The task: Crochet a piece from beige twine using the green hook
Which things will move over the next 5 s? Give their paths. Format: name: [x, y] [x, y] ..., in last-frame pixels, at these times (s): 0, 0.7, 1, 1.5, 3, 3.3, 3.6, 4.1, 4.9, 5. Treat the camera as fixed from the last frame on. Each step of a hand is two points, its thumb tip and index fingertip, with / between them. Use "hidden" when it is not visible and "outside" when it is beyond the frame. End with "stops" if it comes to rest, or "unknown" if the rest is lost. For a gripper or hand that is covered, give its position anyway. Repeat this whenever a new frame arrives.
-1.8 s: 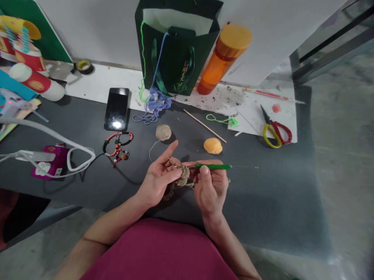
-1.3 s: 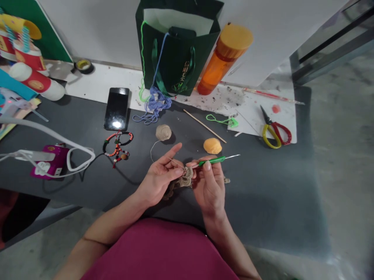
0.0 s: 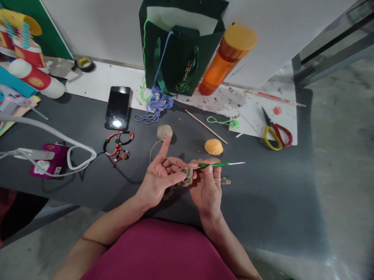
green crochet hook: [214, 165] [210, 163] [214, 162] [223, 168] [213, 163] [211, 162] [209, 164] [209, 175] [212, 161] [212, 162]
beige crocheted twine piece: [186, 179] [181, 182] [186, 183] [181, 180] [188, 175] [187, 177] [189, 178] [185, 181] [193, 180] [193, 181]
left hand: [186, 175]/[171, 137] [180, 163]/[164, 134] [188, 178]/[174, 138] [183, 169]/[168, 134] [190, 177]/[165, 136] [189, 174]/[170, 137] [196, 182]/[178, 143] [183, 179]/[180, 143] [191, 181]/[178, 139] [192, 181]/[180, 139]
right hand: [208, 166]/[203, 166] [203, 164]/[199, 166] [208, 162]/[203, 164] [211, 166]/[208, 167] [206, 163]/[203, 161] [204, 162]/[200, 161] [200, 163]/[196, 163] [195, 172]/[189, 172] [205, 160]/[199, 161] [205, 161]/[200, 161]

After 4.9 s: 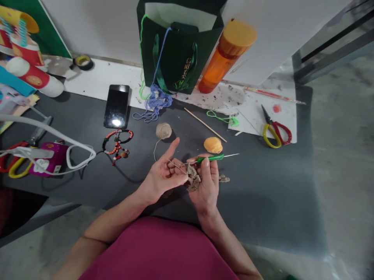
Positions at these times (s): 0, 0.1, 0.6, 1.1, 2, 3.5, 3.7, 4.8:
green crochet hook: [210, 159] [211, 159] [211, 159] [211, 158] [212, 157] [218, 167] [226, 168] [217, 161]
beige crocheted twine piece: [192, 178] [192, 178] [191, 179] [192, 178] [192, 176] [188, 179] [190, 181] [178, 177]
left hand: [189, 178]/[176, 137] [190, 178]/[179, 137] [187, 171]/[185, 148] [188, 170]/[187, 148] [184, 165]/[175, 140] [189, 169]/[173, 134] [192, 171]/[180, 133] [182, 167]/[169, 127]
right hand: [204, 158]/[198, 159] [204, 159]/[198, 159] [203, 159]/[198, 160] [204, 157]/[202, 156] [205, 158]/[200, 157] [211, 164]/[206, 163] [216, 166]/[211, 164] [208, 161]/[203, 162]

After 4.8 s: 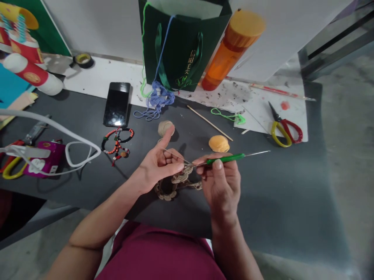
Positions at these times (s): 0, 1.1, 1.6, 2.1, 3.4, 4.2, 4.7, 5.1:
green crochet hook: [226, 159] [235, 171] [215, 177] [226, 169] [213, 170] [215, 166] [217, 166] [212, 165]
beige crocheted twine piece: [182, 177] [182, 179] [184, 179] [184, 178] [186, 179] [191, 177] [192, 176] [188, 178]
left hand: [187, 167]/[172, 125] [188, 167]/[181, 139] [190, 167]/[178, 132] [190, 168]/[185, 138] [194, 173]/[187, 141] [193, 170]/[188, 140] [189, 166]/[190, 145] [193, 167]/[189, 144]
right hand: [215, 160]/[210, 161] [217, 172]/[216, 165] [196, 171]/[193, 166] [209, 167]/[205, 165] [198, 166]/[196, 163] [197, 164]/[197, 160] [199, 163]/[201, 161] [196, 162]/[195, 160]

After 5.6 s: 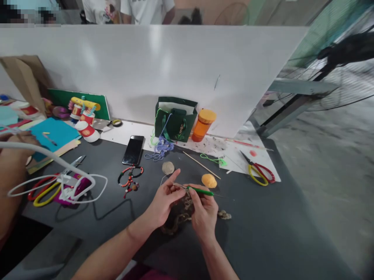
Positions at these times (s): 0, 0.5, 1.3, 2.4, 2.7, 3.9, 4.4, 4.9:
green crochet hook: [200, 191] [204, 189] [201, 191] [212, 187] [212, 190] [212, 190] [206, 194] [197, 204]
beige crocheted twine piece: [187, 205] [188, 206] [184, 203] [182, 197] stops
right hand: [189, 187]/[188, 187] [191, 186]/[190, 184] [187, 187]/[186, 186] [200, 185]/[197, 186] [199, 186]/[195, 188] [199, 187]/[194, 188] [193, 190]/[187, 189] [189, 195]/[182, 191]

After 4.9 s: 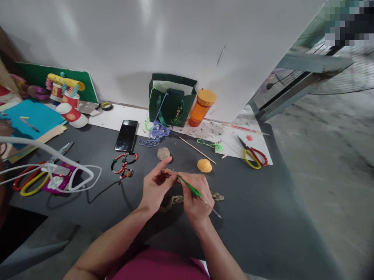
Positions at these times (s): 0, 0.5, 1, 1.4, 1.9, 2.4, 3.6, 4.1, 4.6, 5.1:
green crochet hook: [193, 190] [194, 196] [201, 188] [211, 181] [202, 179] [202, 178] [207, 178] [203, 174] [202, 179] [199, 185]
beige crocheted twine piece: [178, 182] [179, 183] [179, 189] [178, 189] [180, 189] [179, 190] [177, 195] [176, 193] [178, 192] [179, 195]
left hand: [178, 175]/[172, 158] [181, 176]/[165, 151] [179, 177]/[173, 156] [177, 176]/[172, 156] [180, 180]/[174, 156] [180, 181]/[173, 157] [178, 189]/[183, 164] [179, 189]/[185, 166] [181, 182]/[173, 157] [183, 179]/[164, 154]
right hand: [185, 181]/[178, 178] [183, 183]/[179, 180] [188, 182]/[185, 181] [198, 179]/[195, 179] [190, 176]/[190, 176] [190, 177]/[189, 177] [197, 178]/[198, 179] [196, 176]/[193, 177] [190, 177]/[190, 178] [186, 181]/[183, 179]

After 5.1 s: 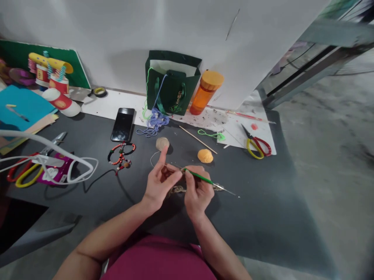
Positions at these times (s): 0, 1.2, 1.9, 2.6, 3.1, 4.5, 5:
green crochet hook: [200, 177] [195, 175] [191, 184] [209, 170] [202, 167] [189, 180] [183, 173]
beige crocheted twine piece: [178, 187] [177, 186] [176, 186] [178, 183] [180, 185] [177, 183] [174, 178]
left hand: [183, 171]/[163, 145] [181, 175]/[178, 151] [181, 174]/[169, 148] [178, 172]/[172, 151] [182, 176]/[181, 157] [179, 163]/[175, 165] [171, 159]/[171, 161]
right hand: [186, 172]/[183, 171] [182, 172]/[183, 171] [180, 175]/[180, 174] [198, 168]/[198, 170] [194, 167]/[193, 169] [257, 147]/[255, 141] unknown

